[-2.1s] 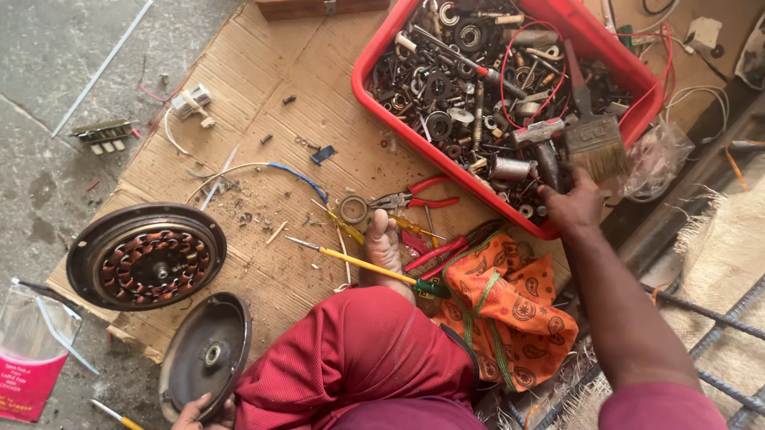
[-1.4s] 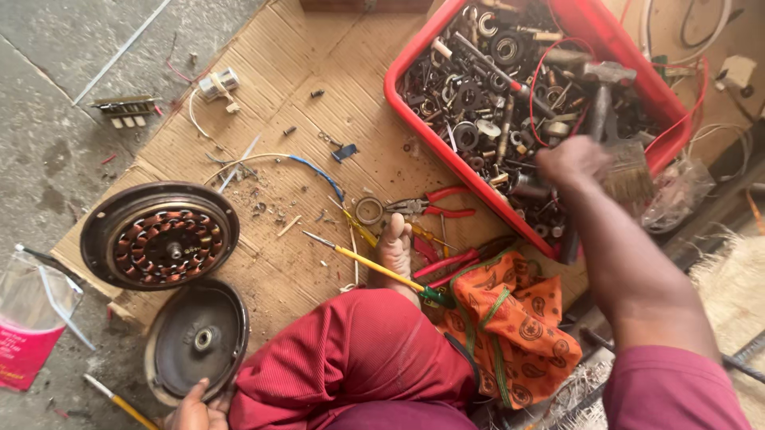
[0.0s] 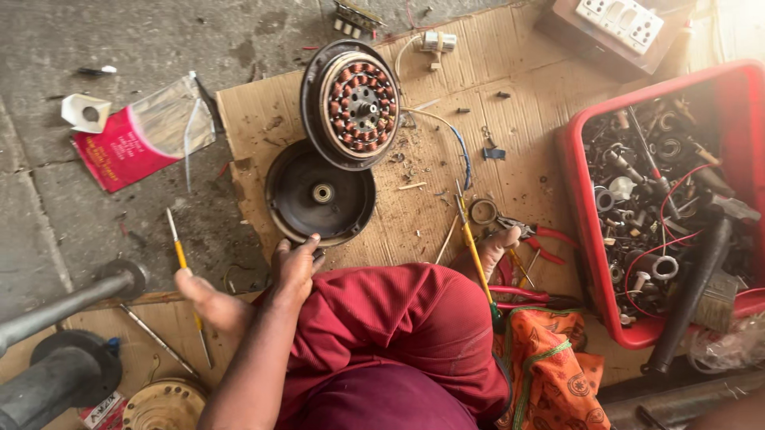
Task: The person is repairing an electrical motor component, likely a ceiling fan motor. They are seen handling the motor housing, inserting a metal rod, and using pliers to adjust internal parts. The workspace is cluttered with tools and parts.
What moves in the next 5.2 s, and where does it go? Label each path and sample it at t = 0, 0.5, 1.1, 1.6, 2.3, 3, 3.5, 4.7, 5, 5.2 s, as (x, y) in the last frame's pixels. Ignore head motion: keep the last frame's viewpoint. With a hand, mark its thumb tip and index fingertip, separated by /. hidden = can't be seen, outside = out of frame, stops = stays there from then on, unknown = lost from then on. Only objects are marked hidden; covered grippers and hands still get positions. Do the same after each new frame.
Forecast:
threaded puller bolt with cross rod: hidden hidden (280, 387) (277, 384) (303, 389) (285, 383) (285, 342) (330, 364) (339, 370) (334, 377)
metal sleeve with bearing: hidden hidden (228, 341) (230, 340) (267, 310) (303, 327) (348, 346) hidden hidden hidden
left hand: (315, 237)/(307, 234) (279, 249)/(270, 232) (231, 340)/(245, 321) (229, 332)/(248, 322) (294, 307)/(286, 297) (316, 351)/(322, 299) (259, 320)/(338, 331) (352, 350)/(349, 334) (347, 391)/(346, 369) (359, 389)/(355, 363)
right hand: (743, 294)/(758, 297) outside outside/(288, 345) (318, 374)/(310, 353) (283, 382)/(283, 369) (372, 306)/(370, 237) (349, 360)/(335, 325) (342, 369)/(349, 340) (346, 385)/(355, 367) (345, 393)/(345, 381)

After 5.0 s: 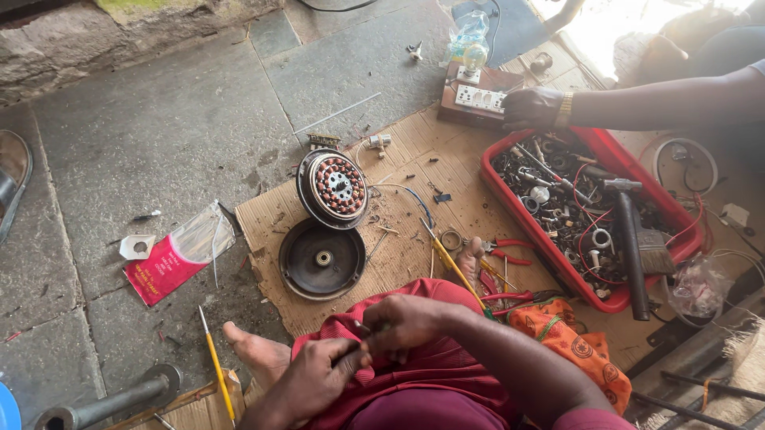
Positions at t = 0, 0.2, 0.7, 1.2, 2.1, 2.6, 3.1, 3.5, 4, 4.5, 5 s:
threaded puller bolt with cross rod: (359, 350) (357, 362) (309, 397) (314, 375) (300, 366) (321, 371) (300, 371) (291, 364) (281, 363) (306, 371) (309, 371)
metal sleeve with bearing: hidden hidden hidden (333, 367) (323, 340) (333, 356) (313, 353) (299, 345) (306, 349) (313, 354) (318, 354)
left hand: (369, 362)/(366, 359) (381, 373)/(373, 360) (313, 373)/(309, 369) (321, 374)/(316, 378) (308, 362)/(312, 373) (315, 366)/(312, 375) (306, 365)/(309, 367) (300, 356)/(303, 363) (316, 354)/(305, 353) (309, 362)/(309, 368) (323, 362)/(320, 373)
right hand: (365, 350)/(371, 346) (367, 358)/(365, 354) (319, 402)/(301, 392) (296, 353)/(290, 332) (308, 417)/(291, 412) (314, 325)/(310, 325) (311, 342)/(285, 329) (328, 357)/(318, 340) (273, 370)/(271, 365) (328, 338)/(343, 349) (276, 378)/(275, 376)

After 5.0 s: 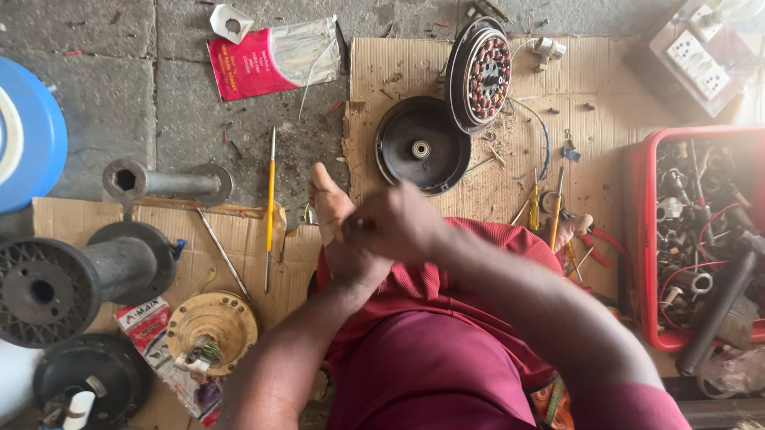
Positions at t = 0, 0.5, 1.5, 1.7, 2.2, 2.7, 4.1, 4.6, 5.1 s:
threaded puller bolt with cross rod: (374, 233) (377, 235) (381, 238) (381, 224) (389, 241) (375, 242) (377, 251) (416, 252) (415, 255)
metal sleeve with bearing: (390, 222) (393, 224) (398, 229) (399, 211) (409, 238) (393, 236) (399, 249) (434, 246) (437, 250)
pink-handled combination pliers: hidden hidden hidden hidden hidden hidden (552, 288) (647, 299) (662, 271)
left hand: (390, 233)/(381, 240) (384, 228)/(376, 234) (385, 230)/(378, 237) (383, 225)/(377, 228) (389, 236)/(379, 244) (380, 234)/(377, 239) (440, 259)/(422, 268) (447, 267)/(438, 269) (446, 265)/(434, 271)
right hand: (359, 232)/(357, 227) (416, 227)/(424, 238) (414, 216)/(413, 217) (414, 278)/(412, 253) (360, 180)/(362, 171) (417, 216)/(408, 217) (573, 277)/(571, 282) (649, 288)/(657, 290) (651, 283)/(658, 256)

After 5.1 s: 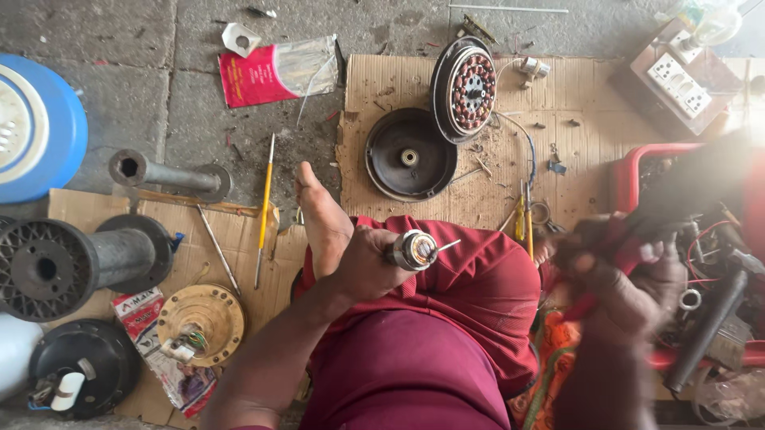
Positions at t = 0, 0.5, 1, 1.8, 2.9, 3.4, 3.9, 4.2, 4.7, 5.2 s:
threaded puller bolt with cross rod: (396, 253) (396, 245) (403, 250) (413, 243) (447, 254) (407, 242) (407, 243) (354, 235) (349, 226) (350, 229)
metal sleeve with bearing: (416, 250) (417, 239) (430, 248) (409, 206) (363, 164) (409, 228) (454, 219) (747, 212) outside outside
flat metal puller strip: hidden hidden hidden hidden (430, 163) (446, 156) stops
pink-handled combination pliers: (610, 263) (513, 262) (520, 276) (531, 298) stops
left hand: (424, 264)/(413, 269) (423, 257)/(413, 258) (437, 259)/(419, 257) (462, 225)/(438, 228) (411, 175)/(390, 167) (425, 255)/(403, 178) (430, 261)/(417, 204) (387, 242)/(374, 215) (376, 235)/(365, 214) (381, 239)/(367, 211)
right hand: (591, 268)/(598, 245) (507, 291)/(513, 249) (458, 291)/(461, 247) (411, 293)/(399, 286) (445, 263)/(437, 263) (456, 183)/(467, 165) (455, 246)/(449, 199) (723, 215)/(757, 201) outside outside

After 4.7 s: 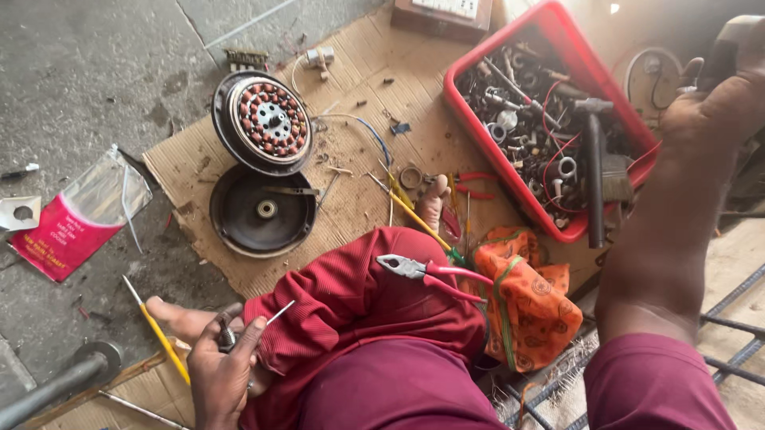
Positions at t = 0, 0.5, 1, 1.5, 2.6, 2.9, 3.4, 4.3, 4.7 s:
black round motor cover: (264, 209) (264, 209) (264, 209) (264, 209) (264, 209) (264, 209) (264, 209) (273, 225) (193, 290)
threaded puller bolt with cross rod: (228, 338) (228, 342) (264, 328) (288, 348) (273, 309) (276, 304) (292, 298) (364, 224) (352, 276)
metal sleeve with bearing: (739, 42) (706, 74) (353, 232) (316, 314) hidden hidden (334, 303) (387, 253) (376, 283)
left hand: (258, 327)/(240, 312) (263, 329)/(239, 309) (280, 341)/(251, 292) (291, 369)/(255, 293) (241, 321)/(245, 308) (247, 313)/(249, 300) (267, 320)/(258, 289) (281, 249)/(276, 253) (211, 324)/(212, 316)
right hand: (743, 32)/(755, 30) (707, 83)/(695, 76) (353, 249)/(352, 213) (315, 359)/(272, 325) (313, 305)/(305, 289) (325, 292)/(328, 292) (331, 274)/(309, 275) (395, 216)/(378, 217) (388, 240)/(354, 264)

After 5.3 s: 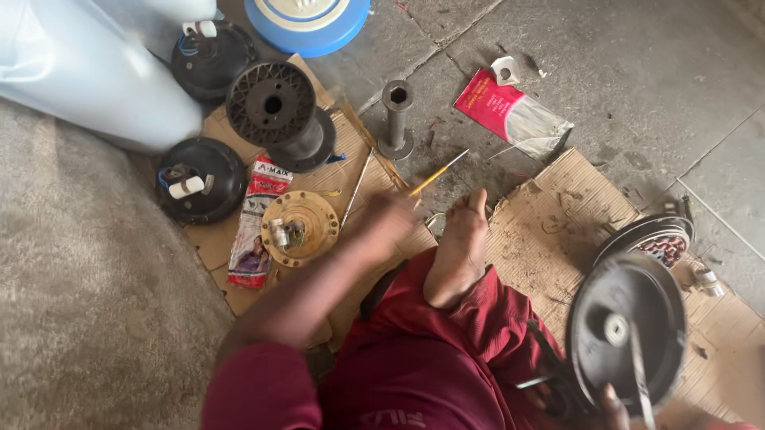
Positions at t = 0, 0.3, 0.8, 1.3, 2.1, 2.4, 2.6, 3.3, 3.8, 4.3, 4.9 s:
black round motor cover: (625, 331) (689, 406) outside outside outside (674, 407) (610, 356) (581, 290) (596, 313) (582, 306) (582, 306)
threaded puller bolt with cross rod: (547, 362) (594, 397) outside outside (611, 427) (575, 428) (534, 402) outside outside outside (651, 345)
metal sleeve with bearing: (557, 400) outside outside outside outside hidden hidden hidden hidden hidden hidden
flat metal puller strip: (639, 373) (639, 373) (639, 373) (639, 373) (639, 373) (639, 373) (639, 373) (639, 373) (639, 373) outside outside
large dark plastic spool: (281, 113) (276, 127) (367, 49) (461, 67) (586, 204) (575, 294) (564, 281) hidden hidden hidden hidden
left hand: (445, 224)/(441, 205) (279, 142)/(274, 140) (312, 106)/(305, 97) (423, 81)/(420, 58) (549, 214)/(546, 206) (541, 287)/(538, 279) (543, 281)/(531, 265) (559, 288)/(554, 282) (567, 281)/(564, 256) (618, 326)/(632, 320) (596, 275)/(599, 270)
right hand: (638, 401)/(603, 359) (672, 429)/(634, 376) outside outside outside outside/(609, 415) (599, 421)/(561, 387) outside outside outside (650, 368)/(661, 350)

